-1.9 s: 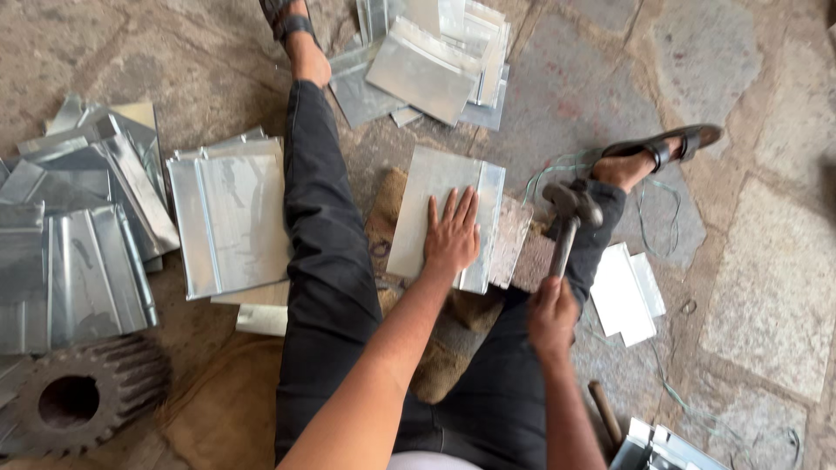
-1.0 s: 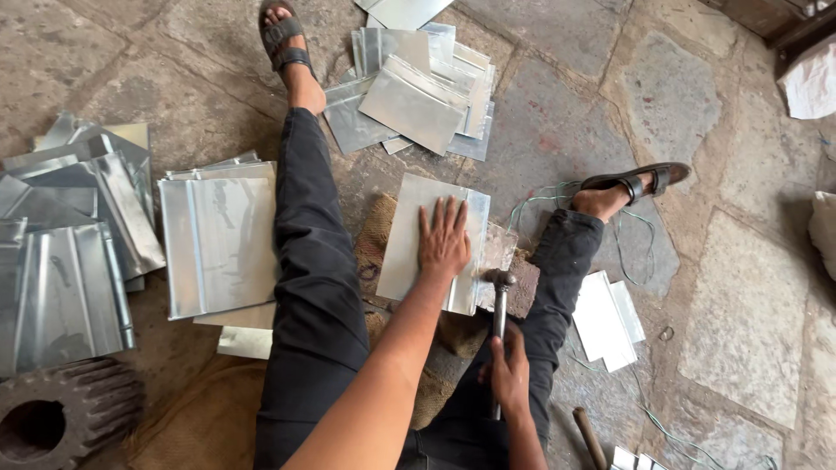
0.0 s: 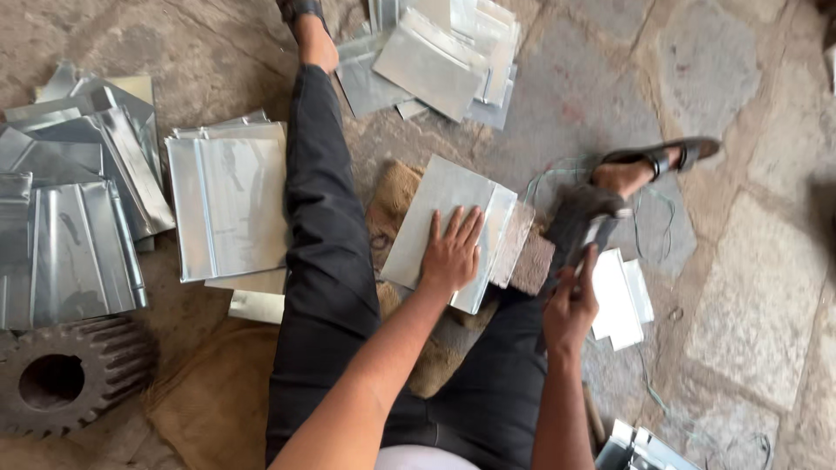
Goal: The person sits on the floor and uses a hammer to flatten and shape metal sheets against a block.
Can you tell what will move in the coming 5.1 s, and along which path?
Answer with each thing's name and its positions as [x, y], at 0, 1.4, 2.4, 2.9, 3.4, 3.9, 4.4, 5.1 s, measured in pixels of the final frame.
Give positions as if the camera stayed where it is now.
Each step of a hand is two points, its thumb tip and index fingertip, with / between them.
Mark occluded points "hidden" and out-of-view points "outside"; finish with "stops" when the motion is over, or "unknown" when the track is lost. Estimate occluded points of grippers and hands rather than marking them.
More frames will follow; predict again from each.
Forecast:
ball-peen hammer: [588, 238] [525, 272] [750, 415] [749, 277] [605, 253] [541, 252] [576, 252] [568, 237]
left hand: [477, 251]/[479, 217] [477, 241]/[480, 209] [471, 221]/[470, 192] [472, 219]/[473, 189] [474, 218]/[474, 188] stops
right hand: [560, 289]/[581, 267] [519, 296]/[532, 274] [679, 383]/[676, 345] [687, 321]/[664, 295] [595, 301]/[577, 316] [552, 286]/[543, 298] [572, 276]/[556, 281] [569, 281]/[555, 293]

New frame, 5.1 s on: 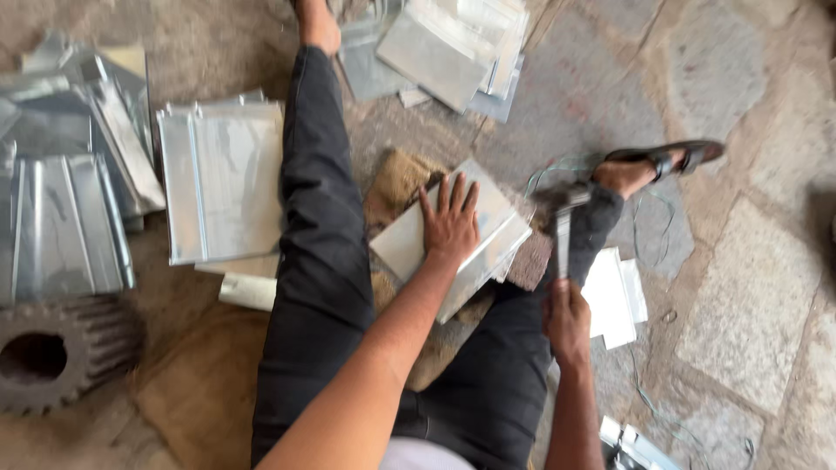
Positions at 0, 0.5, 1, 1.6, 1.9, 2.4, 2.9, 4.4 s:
ball-peen hammer: [563, 239] [614, 245] [591, 253] [631, 251] [555, 244] [564, 246] [602, 242] [541, 252]
right hand: [562, 283]/[546, 294] [608, 296]/[583, 312] [586, 292]/[565, 307] [602, 307]/[577, 313] [559, 280]/[546, 302] [564, 289]/[550, 303] [591, 289]/[571, 304] [546, 282]/[540, 296]

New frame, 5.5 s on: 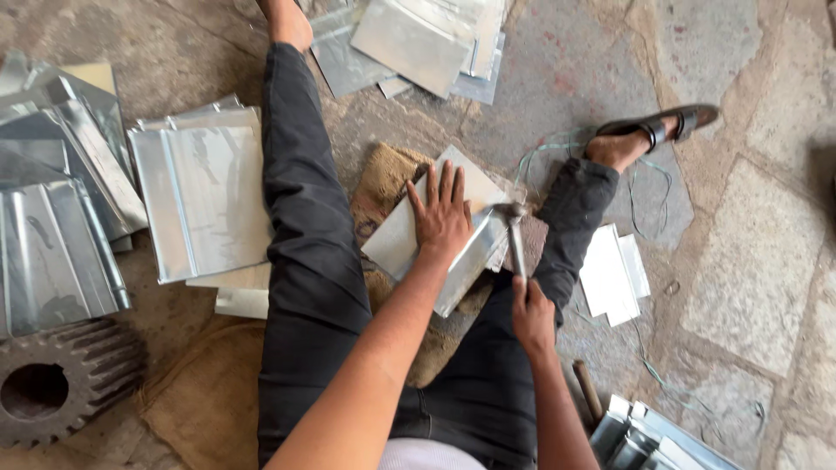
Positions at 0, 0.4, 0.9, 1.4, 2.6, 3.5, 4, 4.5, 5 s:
ball-peen hammer: [516, 248] [548, 236] [523, 267] [516, 289] [499, 277] [488, 291] [750, 396] [505, 284] [630, 351]
metal sheet with folded seam: [441, 230] [449, 223] [443, 227] [447, 223] [455, 178] [460, 181] [469, 184] [467, 182] [476, 173]
left hand: [469, 199]/[461, 165] [469, 195]/[460, 160] [472, 199]/[457, 164] [465, 197]/[453, 161] [460, 199]/[459, 165] [444, 208]/[462, 170] [453, 200]/[463, 163] [456, 200]/[463, 161] [465, 185]/[461, 155]
right hand: [523, 273]/[526, 289] [536, 270]/[533, 287] [521, 305]/[504, 315] [500, 316]/[492, 331] [483, 308]/[488, 302] [489, 311]/[481, 331] [666, 401]/[635, 370] [516, 322]/[506, 341] [585, 371]/[570, 338]

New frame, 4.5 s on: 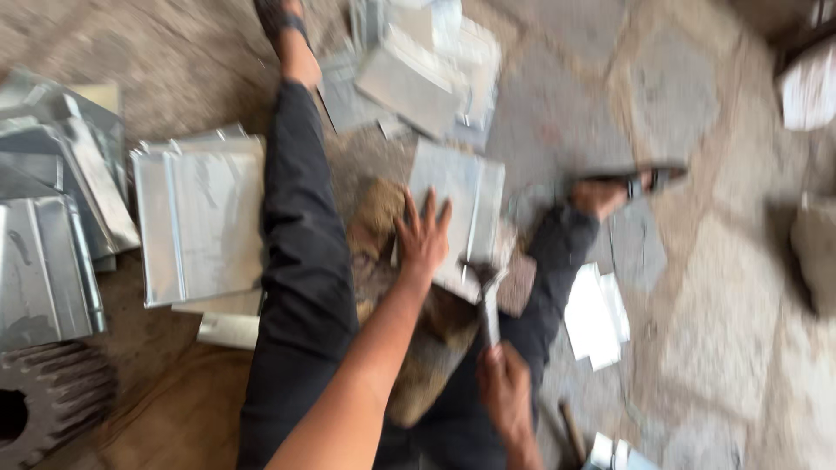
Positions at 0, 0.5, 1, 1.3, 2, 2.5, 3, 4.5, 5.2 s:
ball-peen hammer: [490, 317] [609, 381] [726, 403] [498, 298] [523, 287] [501, 286] [642, 330] [535, 293] [599, 296]
metal sheet with folded seam: [452, 219] [460, 211] stops
left hand: [442, 236]/[448, 200] [450, 223]/[446, 195] [457, 214]/[445, 184] [460, 215]/[447, 185] [457, 214]/[445, 188] stops
right hand: [501, 355]/[491, 374] [568, 402]/[552, 370] [636, 397]/[609, 367] [506, 329]/[501, 346] [525, 325]/[514, 334] [518, 312]/[511, 320] [584, 332]/[577, 306] [534, 338]/[520, 347] [586, 349]/[563, 349]

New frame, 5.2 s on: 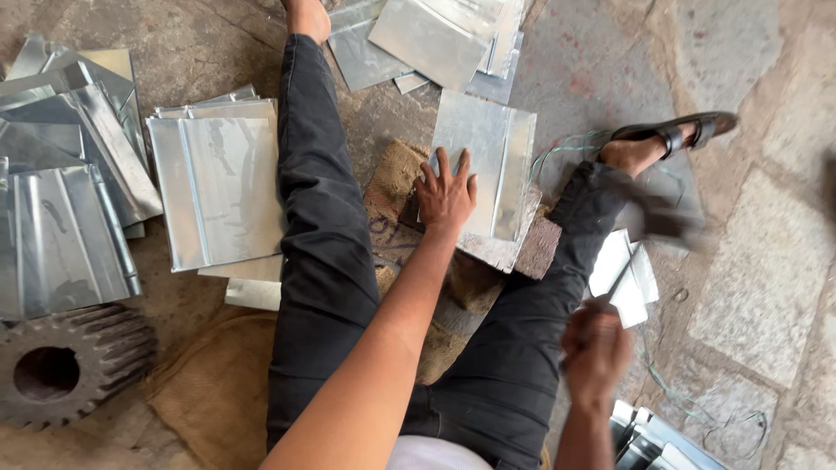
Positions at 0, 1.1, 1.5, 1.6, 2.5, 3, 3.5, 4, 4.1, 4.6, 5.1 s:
ball-peen hammer: [627, 264] [610, 252] [541, 261] [527, 268] [541, 276] [627, 292] [560, 263] [547, 270] [565, 267] [513, 280] [534, 286]
metal sheet with folded seam: [481, 166] [480, 166] [479, 159] [478, 163] [468, 160] [472, 154] [467, 148] [463, 152] [465, 144] [454, 161] [481, 142]
left hand: [472, 175]/[462, 149] [472, 172]/[464, 145] [467, 173]/[462, 145] [467, 174]/[461, 147] [454, 175]/[406, 156] [450, 164]/[414, 149] [447, 157]/[410, 132] [444, 155]/[407, 136] [445, 158]/[407, 138] [436, 171]/[398, 153] [442, 203]/[446, 176]
right hand: [608, 318]/[583, 317] [577, 292]/[556, 290] [532, 303]/[520, 310] [520, 301]/[516, 310] [536, 304]/[523, 321] [597, 332]/[577, 323] [554, 308]/[542, 314] [544, 301]/[540, 309] [549, 308]/[541, 316] [514, 308]/[509, 320] [535, 315]/[510, 319]

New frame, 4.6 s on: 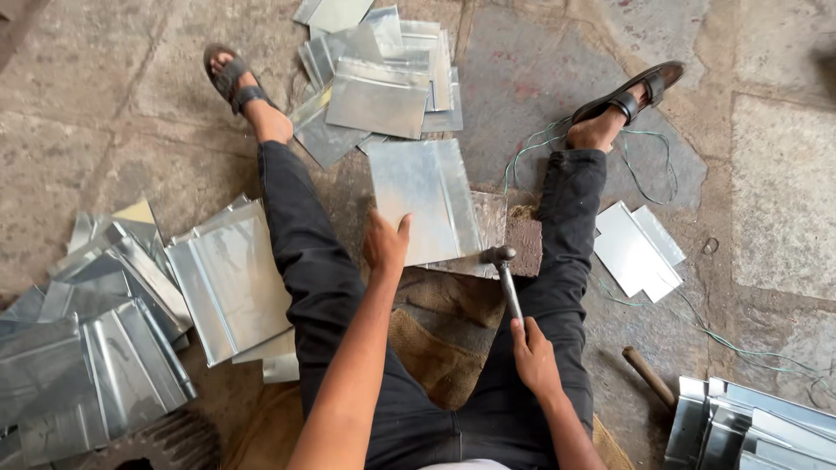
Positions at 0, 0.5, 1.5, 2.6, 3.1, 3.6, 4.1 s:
ball-peen hammer: [509, 290] [535, 290] [543, 293] [519, 287] [524, 267] [485, 280] [482, 284]
metal sheet with folded seam: [423, 202] [429, 180] [443, 228] [432, 201] [434, 201] [436, 188] [436, 189]
left hand: [410, 216]/[374, 212] [415, 241]/[411, 218] [431, 261]/[403, 269] [431, 204]/[396, 176] [440, 217]/[421, 195] [439, 206]/[420, 183] [438, 195]/[388, 200]
right hand: [516, 316]/[520, 330] [544, 318]/[524, 329] [540, 315]/[522, 326] [509, 314]/[509, 328] [515, 286]/[508, 299] [483, 299]/[489, 307] [491, 312]/[491, 332]

